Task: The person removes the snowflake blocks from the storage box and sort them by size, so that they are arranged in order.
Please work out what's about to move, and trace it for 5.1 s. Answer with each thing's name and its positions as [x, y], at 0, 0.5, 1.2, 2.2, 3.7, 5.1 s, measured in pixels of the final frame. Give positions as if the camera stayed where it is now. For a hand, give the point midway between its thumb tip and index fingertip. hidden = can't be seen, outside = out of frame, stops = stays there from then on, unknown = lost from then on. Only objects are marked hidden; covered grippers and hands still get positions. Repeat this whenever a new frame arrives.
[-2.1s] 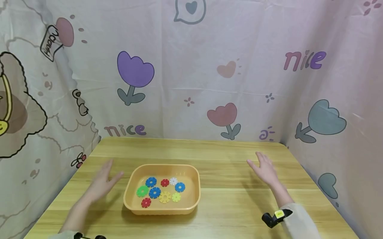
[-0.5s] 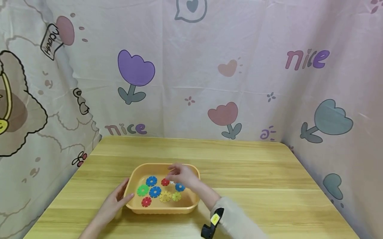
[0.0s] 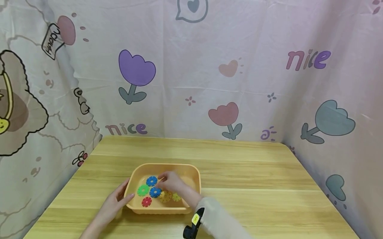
large blue snowflake block: [156, 192] [155, 192] [156, 191] [204, 158] [210, 170] [210, 170]
right hand: [152, 186] [151, 192] [153, 191] [202, 159] [208, 159] [147, 176]

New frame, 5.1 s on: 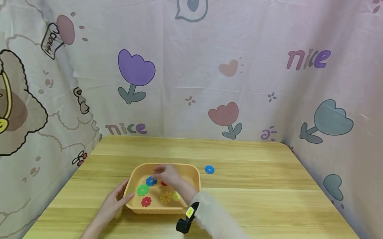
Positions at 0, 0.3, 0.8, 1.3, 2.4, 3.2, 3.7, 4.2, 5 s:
large blue snowflake block: [151, 181] [151, 181] [152, 183] [154, 185] [173, 164] [219, 162] [221, 168] [219, 171] [219, 171]
right hand: [147, 176] [145, 179] [145, 182] [149, 188] [170, 162] [219, 162] [221, 168] [219, 171] [214, 161]

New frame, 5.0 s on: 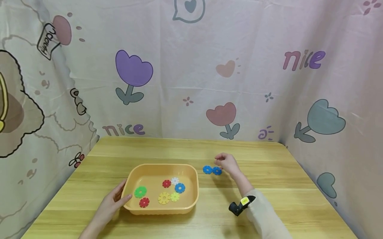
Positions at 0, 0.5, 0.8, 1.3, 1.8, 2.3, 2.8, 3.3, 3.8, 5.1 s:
large yellow snowflake block: [164, 198] [164, 198] [164, 198] [164, 198] [164, 198] [165, 196] [163, 188] [180, 169] [214, 162] [226, 171]
right hand: [212, 161] [186, 163] [169, 175] [160, 190] [160, 200] [161, 197] [160, 186] [179, 167] [214, 162] [228, 171]

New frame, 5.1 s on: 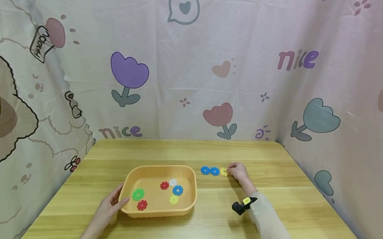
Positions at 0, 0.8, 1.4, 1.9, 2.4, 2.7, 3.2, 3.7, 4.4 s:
right hand: [226, 171] [223, 163] [193, 161] [161, 171] [139, 184] [133, 188] [131, 194] [134, 197] [134, 198]

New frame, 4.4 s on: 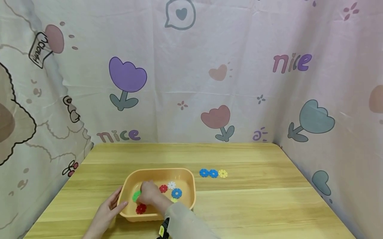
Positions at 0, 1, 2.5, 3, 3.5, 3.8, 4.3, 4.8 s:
large green snowflake block: [138, 197] [158, 185] [233, 172] stops
right hand: [133, 201] [155, 184] [234, 173] [233, 174] [233, 173] [234, 172] [226, 164] [204, 162]

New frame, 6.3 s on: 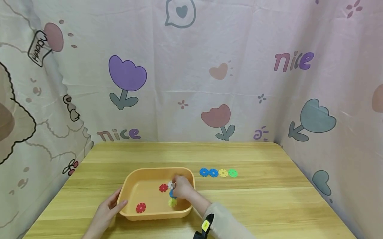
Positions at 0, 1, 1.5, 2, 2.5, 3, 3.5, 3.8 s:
large blue snowflake block: [174, 193] [170, 195] [169, 193] [175, 177] [197, 168] [225, 166] [241, 171] [245, 173]
right hand: [170, 191] [165, 198] [165, 193] [171, 176] [194, 167] [223, 164] [240, 169] [243, 171]

